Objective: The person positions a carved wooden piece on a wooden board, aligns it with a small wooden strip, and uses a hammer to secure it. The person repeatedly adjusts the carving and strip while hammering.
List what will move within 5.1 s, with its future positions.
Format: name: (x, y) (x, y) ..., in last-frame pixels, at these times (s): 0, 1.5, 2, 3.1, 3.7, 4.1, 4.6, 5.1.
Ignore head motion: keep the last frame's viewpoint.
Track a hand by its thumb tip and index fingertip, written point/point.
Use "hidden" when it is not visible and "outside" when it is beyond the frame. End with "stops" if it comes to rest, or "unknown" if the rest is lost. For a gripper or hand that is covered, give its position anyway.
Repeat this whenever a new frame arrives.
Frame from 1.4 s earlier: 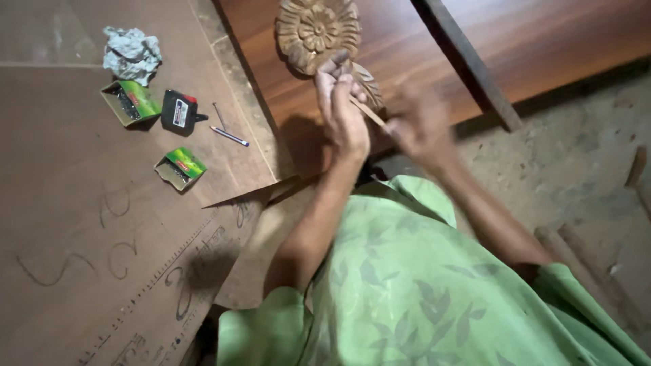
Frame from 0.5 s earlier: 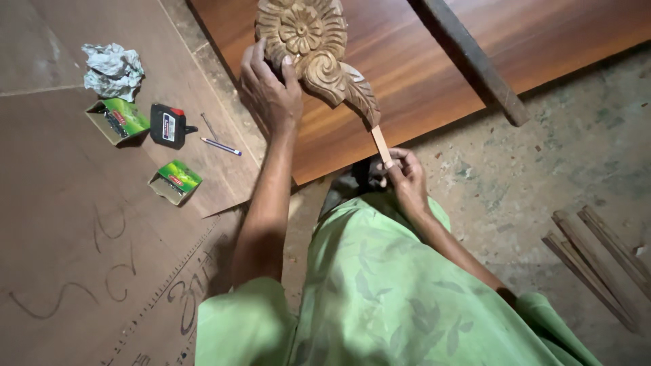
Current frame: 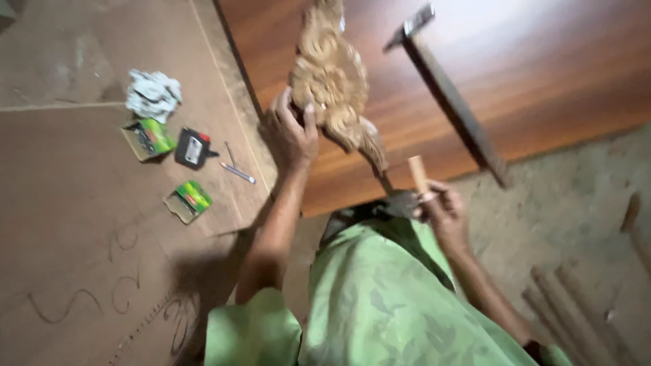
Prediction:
thin wooden strip: (420, 180) outside (292, 95) (260, 118) stops
wooden-handled hammer: (451, 97) (451, 97) (451, 97) (434, 112) (435, 94) (428, 85) (414, 89) (412, 95)
carved floral wooden piece: (328, 86) (326, 35) (324, 74) (358, 79) (352, 80) (351, 73) stops
left hand: (311, 109)/(288, 92) (296, 43)/(265, 29) (296, 121)/(268, 105) (345, 85)/(314, 63) (338, 86)/(308, 65) (337, 86)/(307, 65) (328, 92)/(305, 69) (328, 97)/(307, 74)
right hand: (427, 193)/(425, 181) outside (292, 97)/(288, 87) (447, 145)/(444, 113) (452, 140)/(457, 113) (448, 141)/(449, 115) (435, 135)/(435, 104) (428, 125)/(419, 119)

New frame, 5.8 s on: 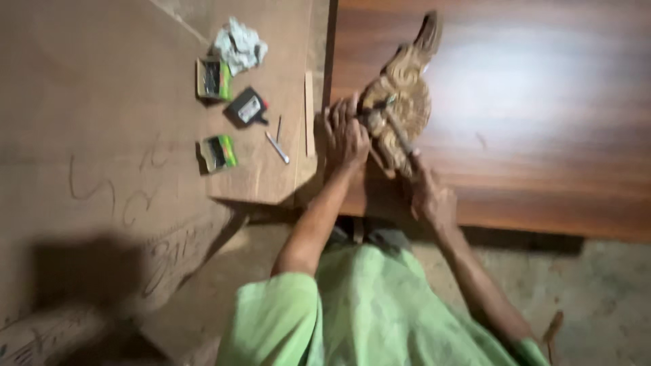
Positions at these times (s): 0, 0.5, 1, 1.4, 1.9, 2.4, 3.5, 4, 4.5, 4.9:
wooden-handled hammer: (405, 146) (434, 157) (457, 192) (493, 174) (502, 150) (522, 71) (504, 62) (502, 64) (646, 134) (595, 49)
long metal nail: (279, 128) (279, 128) (273, 114) (349, 78) outside outside (442, 6) outside outside outside
left hand: (357, 119)/(353, 93) (324, 118)/(315, 103) (274, 119)/(273, 104) (356, 76)/(358, 69) outside (436, 11)/outside (428, 14)/(440, 5) (431, 11)/outside (434, 8)/outside (438, 10)/outside
right hand: (422, 178)/(423, 151) (435, 184)/(446, 159) (450, 210)/(469, 185) (479, 195)/(505, 169) (476, 188)/(492, 172) (507, 123)/(539, 89) (506, 99)/(519, 60) (499, 102)/(514, 62) (513, 99)/(512, 98) (532, 95)/(571, 62)

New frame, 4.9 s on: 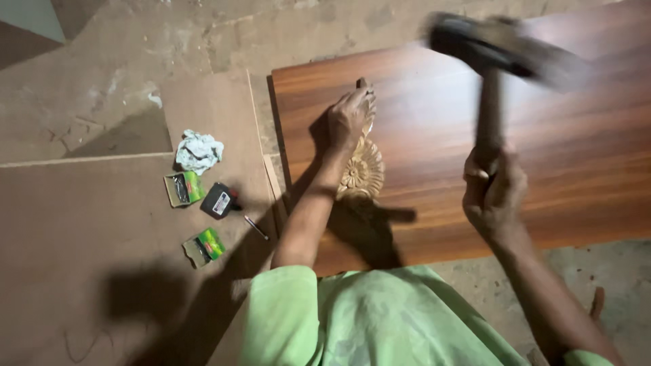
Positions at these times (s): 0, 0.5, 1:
wooden-handled hammer: (490, 127) (447, 166) (473, 246)
long metal nail: (368, 93) (360, 94) (354, 172)
left hand: (366, 104)/(368, 91) (353, 95)/(356, 92) (359, 171)/(362, 164)
right hand: (462, 161)/(478, 137) (447, 201)/(461, 172) (462, 278)/(478, 252)

